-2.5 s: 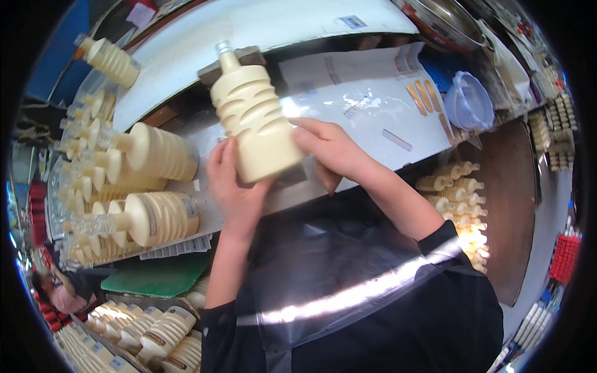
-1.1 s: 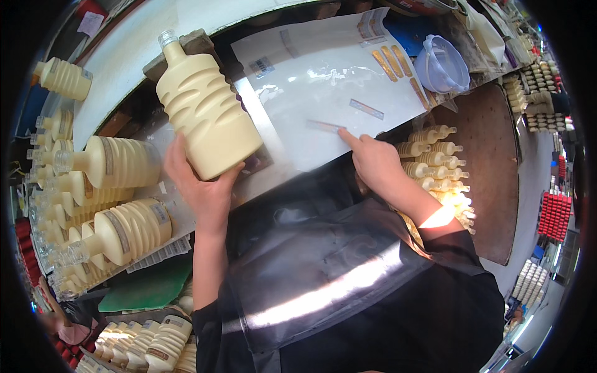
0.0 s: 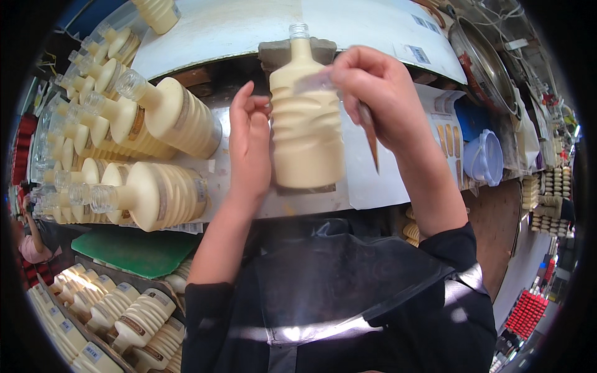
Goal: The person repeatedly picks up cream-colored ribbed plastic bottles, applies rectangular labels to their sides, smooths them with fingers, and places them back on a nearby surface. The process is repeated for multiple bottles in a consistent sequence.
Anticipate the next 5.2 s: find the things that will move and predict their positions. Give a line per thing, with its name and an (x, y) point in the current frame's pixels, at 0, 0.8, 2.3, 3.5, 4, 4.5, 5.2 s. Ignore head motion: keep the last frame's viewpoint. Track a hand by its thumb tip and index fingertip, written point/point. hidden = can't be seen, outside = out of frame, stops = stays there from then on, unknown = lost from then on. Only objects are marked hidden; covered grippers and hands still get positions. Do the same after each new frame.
cream ribbed bottle: (305, 121) (306, 119) (313, 118) (316, 115) (316, 117) (311, 119) (309, 119)
flat brown scraper card: (369, 135) (357, 120) (358, 128) (345, 131) (356, 132) (350, 158) (361, 139)
left hand: (260, 113)/(252, 86) (283, 80)/(278, 72) (298, 94)/(274, 71) (295, 75)/(285, 69) (296, 76)/(284, 70) (289, 99)/(278, 83) (308, 96)/(277, 78)
right hand: (337, 81)/(337, 87) (333, 78)/(334, 82) (337, 74)/(322, 73) (321, 77)/(326, 78) (344, 82)/(332, 74) (348, 104)/(337, 87) (345, 91)/(337, 83)

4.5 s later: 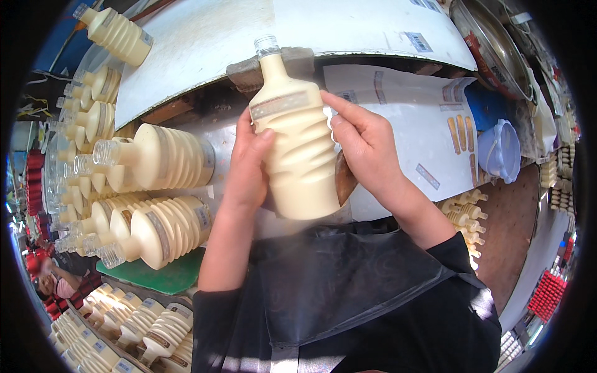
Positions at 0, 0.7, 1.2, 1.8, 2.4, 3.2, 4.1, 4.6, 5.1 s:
flat brown scraper card: (344, 179) (356, 155) (347, 144) (346, 144) (356, 140) (342, 146) (343, 145) (343, 143) (360, 143)
long narrow strip label: (281, 104) (291, 99) (288, 102) (289, 101) (302, 98) (290, 103) (293, 101) (295, 100) (292, 103)
left hand: (269, 124)/(261, 100) (289, 119)/(256, 97) (252, 97)/(261, 92) (249, 102)/(260, 92) (305, 128)/(260, 94) (265, 99)/(270, 97) (252, 107)/(259, 97) (249, 115)/(256, 102) (270, 116)/(252, 94)
right hand: (337, 118)/(324, 98) (333, 103)/(324, 92) (307, 94)/(315, 87) (307, 94)/(315, 88) (330, 84)/(314, 97) (301, 99)/(316, 86) (299, 100)/(318, 84) (300, 98)/(318, 84) (330, 86)/(312, 105)

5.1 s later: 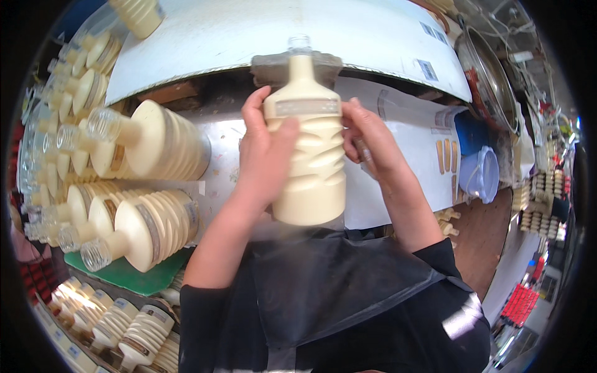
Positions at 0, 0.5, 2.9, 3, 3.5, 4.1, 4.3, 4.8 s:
flat brown scraper card: (366, 155) (351, 166) (323, 69) (313, 69) (280, 60) (347, 77) (354, 76) (282, 61)
left hand: (287, 117)/(267, 90) (272, 113)/(266, 93) (327, 141)/(277, 93) (330, 140)/(277, 93) (334, 141)/(279, 93) (283, 97)/(289, 83) (280, 100)/(284, 82) (326, 134)/(267, 92)
right hand: (347, 97)/(323, 112) (339, 100)/(321, 94) (335, 64)/(335, 36) (328, 64)/(327, 34) (291, 72)/(286, 38) (350, 74)/(355, 50) (356, 72)/(363, 48) (295, 71)/(289, 40)

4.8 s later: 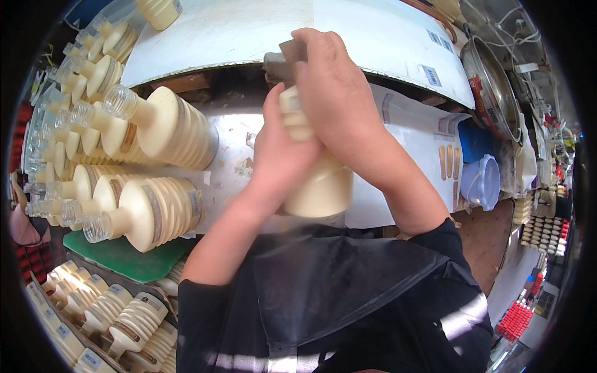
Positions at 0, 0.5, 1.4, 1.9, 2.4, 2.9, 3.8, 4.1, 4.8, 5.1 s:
flat brown scraper card: (293, 58) (297, 57) (354, 76) (345, 87) (313, 110) (316, 101) (348, 146) (342, 153) (348, 115) (311, 122)
long narrow strip label: hidden hidden (317, 101) (309, 101) (315, 98) (298, 96) (304, 101) (303, 100) (308, 100) (311, 97)
left hand: (331, 130)/(277, 88) (340, 134)/(288, 90) (323, 153)/(288, 90) (320, 155)/(270, 96) (327, 152)/(266, 99) (331, 148)/(274, 91) (276, 87)/(290, 84) (274, 85)/(288, 81) (276, 90)/(293, 81) (275, 92)/(290, 79)
right hand: (304, 68)/(300, 39) (306, 67)/(304, 34) (356, 76)/(365, 52) (352, 84)/(356, 62) (338, 135)/(328, 117) (329, 103)/(328, 82) (330, 91)/(321, 88) (324, 99)/(322, 94) (357, 100)/(354, 92) (330, 139)/(322, 126)

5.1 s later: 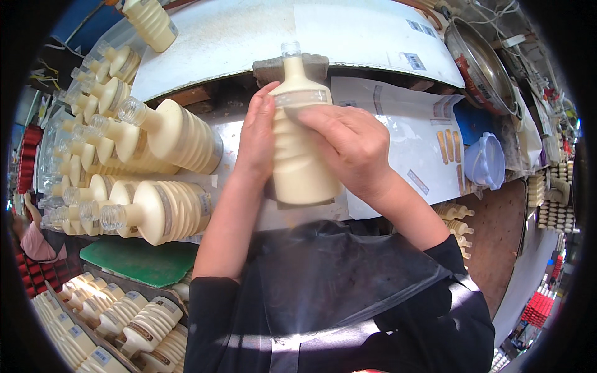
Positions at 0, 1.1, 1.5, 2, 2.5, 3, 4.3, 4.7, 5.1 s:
flat brown scraper card: (298, 116) (412, 103) (421, 105) (348, 207) (352, 206) (347, 214) stops
rectangular barcode label: (414, 61) (416, 60) (414, 63) (311, 184) (312, 187) (310, 181) stops
left hand: (267, 96)/(280, 83) (305, 168)/(261, 119) (303, 166)/(264, 127) (285, 176)/(270, 148) (296, 173)/(272, 147) (304, 170)/(272, 145) (302, 175)/(272, 144) (310, 179)/(271, 144) (312, 179)/(273, 146)
right hand: (319, 129)/(308, 118) (423, 77)/(416, 63) (416, 76)/(417, 70) (340, 184)/(331, 177) (342, 189)/(338, 182) (319, 171)/(341, 146) (319, 177)/(333, 147) (318, 176)/(332, 155) (321, 171)/(331, 153)

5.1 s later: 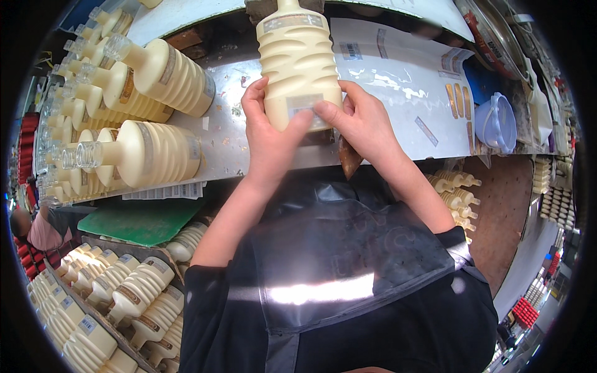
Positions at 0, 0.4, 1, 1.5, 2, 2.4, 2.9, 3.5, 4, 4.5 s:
cream ribbed bottle: (298, 63) (299, 63) (298, 64) (299, 65) (299, 64) (298, 63) (298, 63) (297, 65) (297, 65) (283, 73)
flat brown scraper card: (349, 157) (330, 96) (327, 102) (352, 79) (329, 97) (309, 113) (343, 94) (318, 114) hidden hidden
long narrow strip label: (292, 21) (293, 21) (293, 21) (293, 21) (294, 21) (294, 22) (293, 21) (294, 22) (293, 26) (273, 48)
rectangular barcode label: (306, 109) (301, 107) (303, 110) (308, 109) (307, 108) (307, 108) (308, 109) (307, 111) (304, 110) (310, 137)
left hand: (309, 111)/(266, 80) (307, 109)/(264, 78) (283, 96)/(260, 73) (289, 93)/(263, 71) (272, 91)/(263, 75) (265, 91)/(264, 79) (289, 96)/(262, 75) (260, 80)/(248, 65) (259, 12)/(278, 12) outside/(254, 1)
right hand: (319, 104)/(331, 91) (334, 95)/(331, 76) (331, 108)/(335, 80) (352, 90)/(357, 70) (305, 161)/(294, 148) (325, 122)/(320, 104) (352, 93)/(357, 76) (343, 127)/(333, 118) (306, 146)/(292, 138) (308, 185)/(295, 180)

